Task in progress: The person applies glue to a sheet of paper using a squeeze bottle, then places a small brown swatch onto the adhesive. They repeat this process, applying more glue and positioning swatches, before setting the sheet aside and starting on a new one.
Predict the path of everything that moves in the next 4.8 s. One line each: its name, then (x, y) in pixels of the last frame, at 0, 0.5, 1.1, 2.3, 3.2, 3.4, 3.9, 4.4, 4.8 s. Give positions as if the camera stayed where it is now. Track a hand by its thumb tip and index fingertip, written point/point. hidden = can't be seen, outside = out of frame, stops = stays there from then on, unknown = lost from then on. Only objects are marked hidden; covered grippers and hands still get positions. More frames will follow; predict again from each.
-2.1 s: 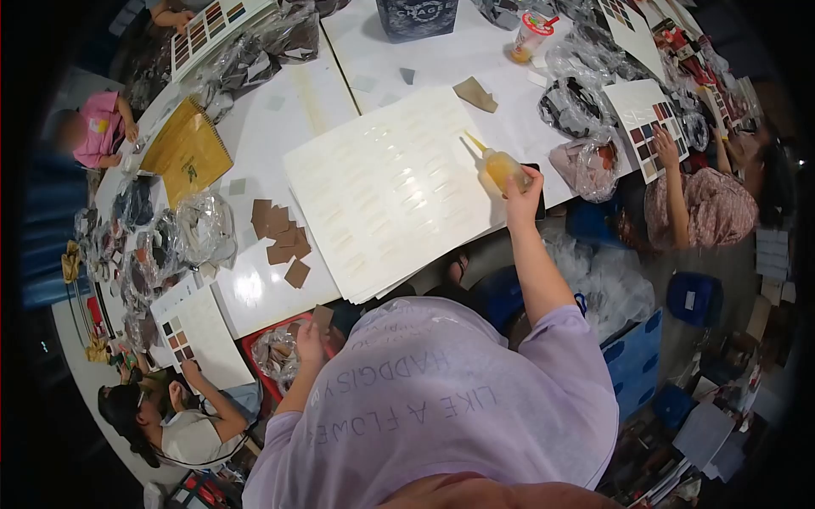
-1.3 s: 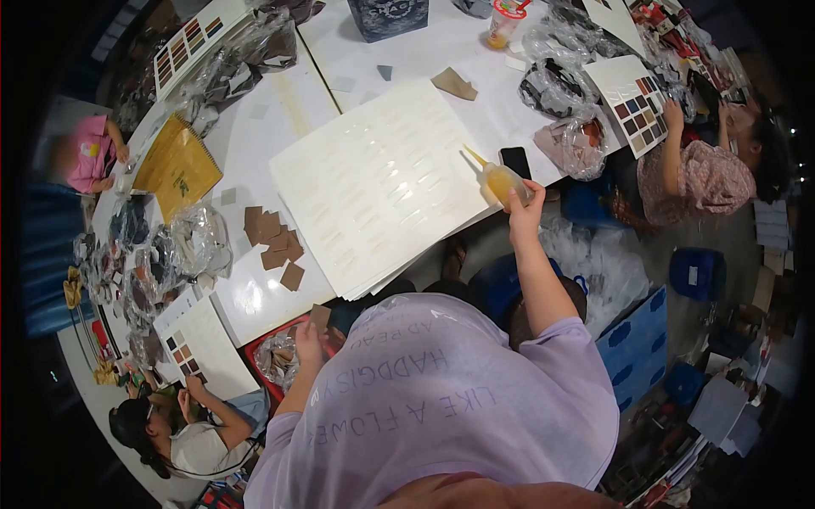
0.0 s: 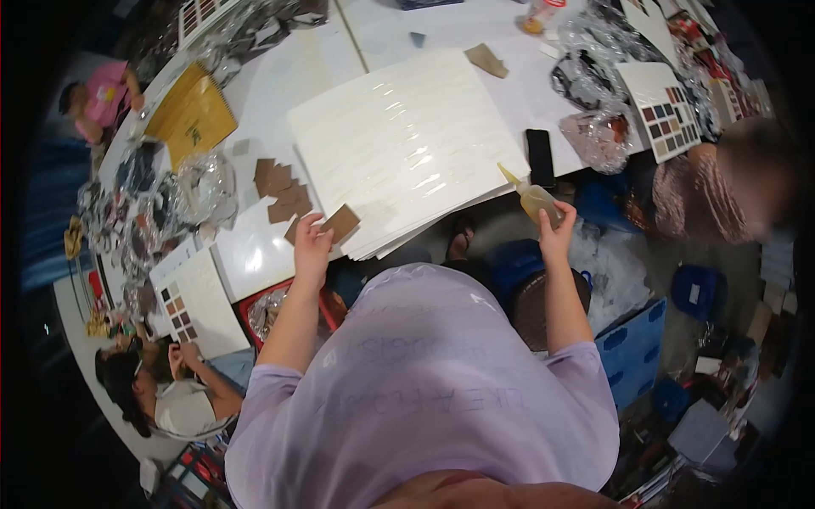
squeeze bottle of yellow glue: (537, 202) (536, 205) (533, 206) (525, 133) (434, 146) (421, 159) (319, 116) (331, 119) (362, 133)
large white paper sheet: (404, 146) (404, 146) (404, 146) (400, 145) (190, 189) (193, 292) stops
small brown swatch: (340, 224) (385, 178) (384, 174) (379, 175) (135, 245) (109, 276) stops
small brown swatch: hidden hidden hidden hidden hidden hidden (291, 225) (277, 235) (275, 235)
left hand: (330, 229)/(327, 219) (374, 185)/(377, 175) (374, 177)/(379, 172) (353, 236)/(325, 232) (166, 281)/(164, 277) (235, 257)/(233, 254) (299, 232)/(291, 224) (274, 234)/(277, 229) (272, 235)/(274, 231)
right hand: (541, 212)/(554, 204) (547, 213)/(554, 206) (547, 213)/(553, 207) (541, 138)/(538, 132) (449, 147)/(456, 126) (437, 155)/(442, 138) (328, 122)/(322, 102) (339, 129)/(336, 109) (365, 140)/(382, 127)

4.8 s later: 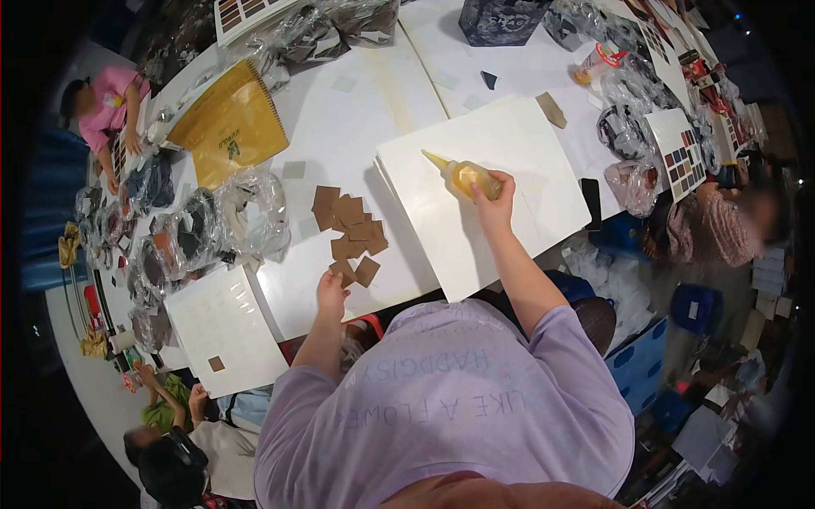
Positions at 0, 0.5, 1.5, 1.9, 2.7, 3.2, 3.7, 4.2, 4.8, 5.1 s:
squeeze bottle of yellow glue: (469, 178) (464, 179) (486, 209) (472, 210) (496, 242) (484, 258) (487, 278) (514, 288) (509, 309) (546, 290)
small brown swatch: (343, 272) (344, 273) (356, 305) (373, 296) (388, 300) (401, 307) (405, 308) stops
left hand: (339, 273)/(340, 268) (340, 274)/(341, 269) (353, 302)/(357, 291) (366, 297)/(372, 283) (380, 304)/(381, 290) (391, 311)/(396, 303) (395, 314)/(399, 304) (396, 316)/(400, 304) stops
right hand: (473, 186)/(488, 175) (466, 189)/(481, 176) (488, 218)/(506, 205) (473, 223)/(488, 212) (496, 252)/(513, 242) (485, 269)/(502, 260) (493, 289)/(510, 280) (515, 299)/(532, 291) (509, 320)/(524, 311) (544, 301)/(560, 295)

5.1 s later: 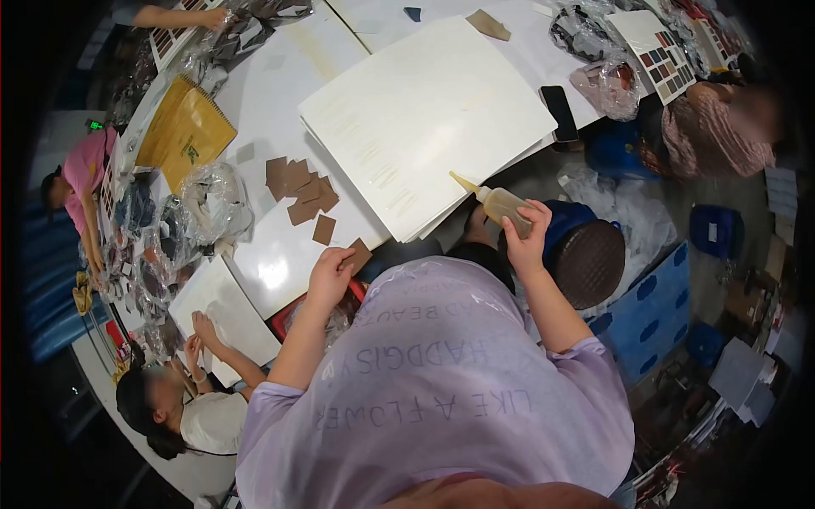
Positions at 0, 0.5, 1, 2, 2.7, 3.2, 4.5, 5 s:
squeeze bottle of yellow glue: (503, 207) (486, 202) (466, 186) (447, 141) (417, 134) (422, 101) (450, 81) (468, 96)
small brown swatch: (357, 256) (358, 249) (351, 247) (340, 247) (335, 245) (329, 248) (331, 248) (337, 248)
left hand: (351, 267)/(352, 252) (351, 260)/(354, 245) (344, 258)/(347, 244) (334, 260)/(336, 244) (330, 257)/(331, 241) (326, 260)/(325, 245) (328, 261)/(326, 245) (333, 261)/(332, 245)
right hand: (503, 222)/(521, 211) (488, 216)/(503, 204) (474, 200)/(488, 186) (454, 154)/(468, 139) (428, 144)/(440, 127) (426, 112)/(442, 97) (457, 89)/(469, 76) (474, 102)/(488, 90)

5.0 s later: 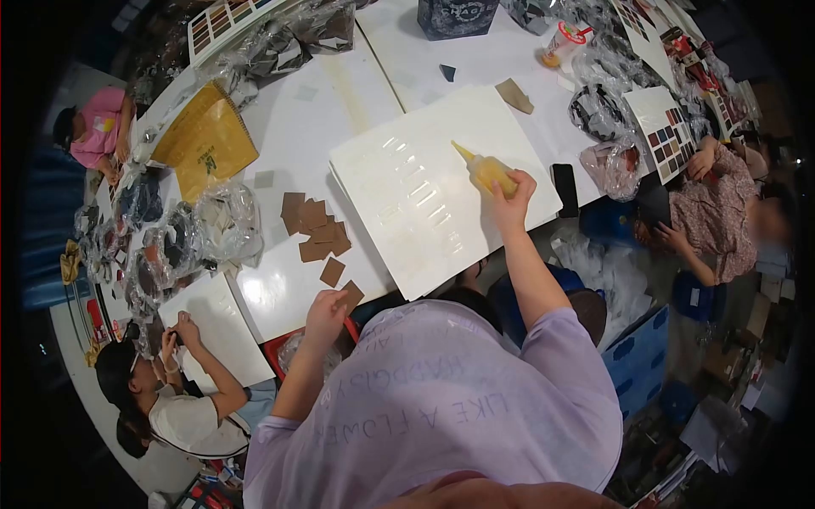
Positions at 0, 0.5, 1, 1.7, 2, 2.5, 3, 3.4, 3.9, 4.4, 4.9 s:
squeeze bottle of yellow glue: (490, 176) (482, 192) (491, 207) (508, 230) (519, 238) (526, 259) (540, 262) (557, 252) (554, 227) (546, 209) (540, 195)
small brown swatch: (349, 296) (352, 297) (357, 296) (364, 303) (369, 306) (376, 306) (375, 300) (367, 292) (363, 278) (385, 277) (382, 274)
left hand: (344, 308)/(345, 293) (346, 309)/(348, 295) (350, 308)/(352, 293) (358, 314)/(360, 300) (363, 316)/(365, 302) (369, 316)/(372, 301) (366, 309)/(369, 295) (364, 302)/(361, 285) (361, 295)/(355, 275) (380, 295)/(377, 272) (377, 292)/(373, 269)
right hand: (495, 182)/(510, 173) (489, 200)/(503, 189) (498, 218)/(512, 207) (511, 241)/(526, 234) (521, 249)/(537, 242) (525, 270)/(541, 264) (541, 271)/(558, 265) (557, 261)/(572, 254) (555, 234)/(569, 228) (547, 221)/(561, 213) (542, 203)/(557, 194)

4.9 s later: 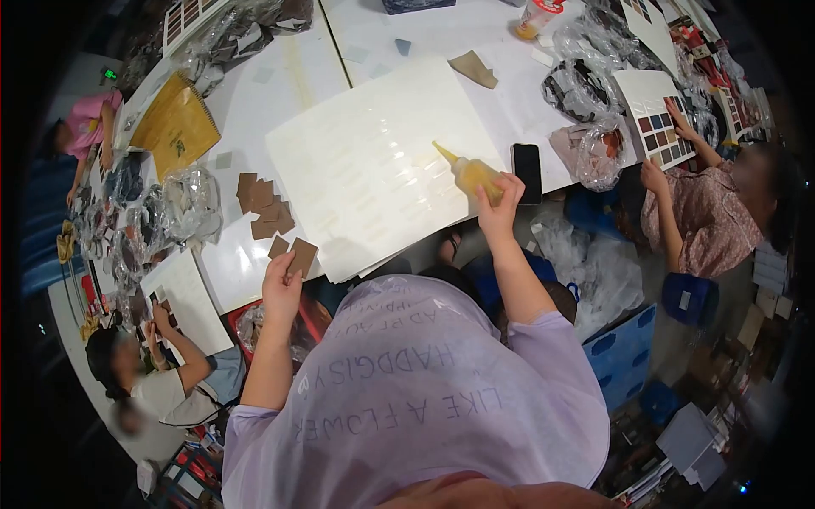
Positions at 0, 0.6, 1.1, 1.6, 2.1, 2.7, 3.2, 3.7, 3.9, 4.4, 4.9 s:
squeeze bottle of yellow glue: (476, 178) (464, 159) (458, 138) (452, 120) (433, 115) (470, 105) (488, 119) (497, 132) (490, 142) (495, 160) (519, 175)
small brown swatch: (302, 257) (298, 259) (293, 263) (288, 270) (295, 276) (302, 274) (310, 276) (318, 276) (322, 277) (330, 274) (334, 269)
left hand: (297, 274)/(292, 252) (293, 277)/(288, 255) (290, 279)/(284, 258) (288, 286)/(280, 267) (296, 293)/(286, 274) (303, 293)/(293, 273) (311, 293)/(301, 274) (317, 295)/(308, 274) (321, 296)/(313, 276) (328, 292)/(321, 270) (331, 286)/(325, 264)
right hand: (479, 188)/(495, 178) (467, 170)/(485, 160) (461, 149)/(477, 138) (456, 126)/(471, 116) (439, 122)/(453, 109) (476, 113)/(491, 103) (490, 127)/(505, 119) (499, 141)/(515, 133) (499, 149)/(514, 140) (501, 168)/(516, 158) (520, 183)/(536, 176)

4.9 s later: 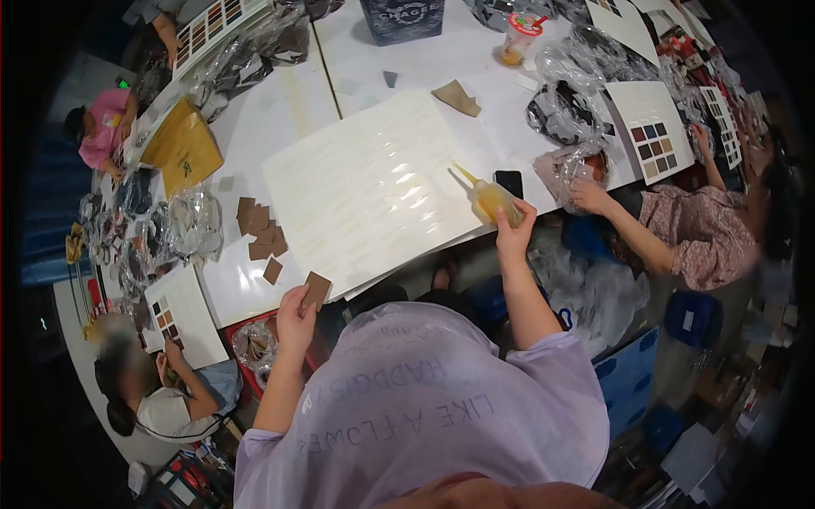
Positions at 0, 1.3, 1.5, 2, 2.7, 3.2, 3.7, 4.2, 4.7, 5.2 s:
squeeze bottle of yellow glue: (494, 202) (500, 242) (510, 242) (506, 241) (498, 233) (497, 233) (491, 162) (466, 156) (516, 134) (393, 208)
large white paper sheet: (368, 190) (368, 190) (368, 190) (368, 190) (368, 190) (368, 190) (368, 190) (365, 196) (279, 198) (159, 202)
small brown swatch: (315, 290) (325, 278) (325, 279) (334, 260) (342, 229) (344, 228) (333, 236) (330, 255) (237, 226) (138, 232)
left hand: (312, 306)/(307, 285) (319, 292)/(318, 273) (316, 292)/(316, 276) (327, 268)/(330, 253) (336, 234)/(341, 222) (340, 237)/(342, 223) (369, 259)/(345, 226) (314, 286)/(294, 288) (206, 312)/(203, 275) (139, 290)/(136, 281)
right hand: (495, 210)/(511, 202) (502, 251)/(517, 243) (508, 252)/(523, 244) (513, 246)/(526, 235) (508, 238)/(520, 229) (507, 236)/(518, 227) (506, 165)/(504, 157) (476, 153)/(473, 145) (531, 152)/(520, 136) (408, 228)/(406, 202)

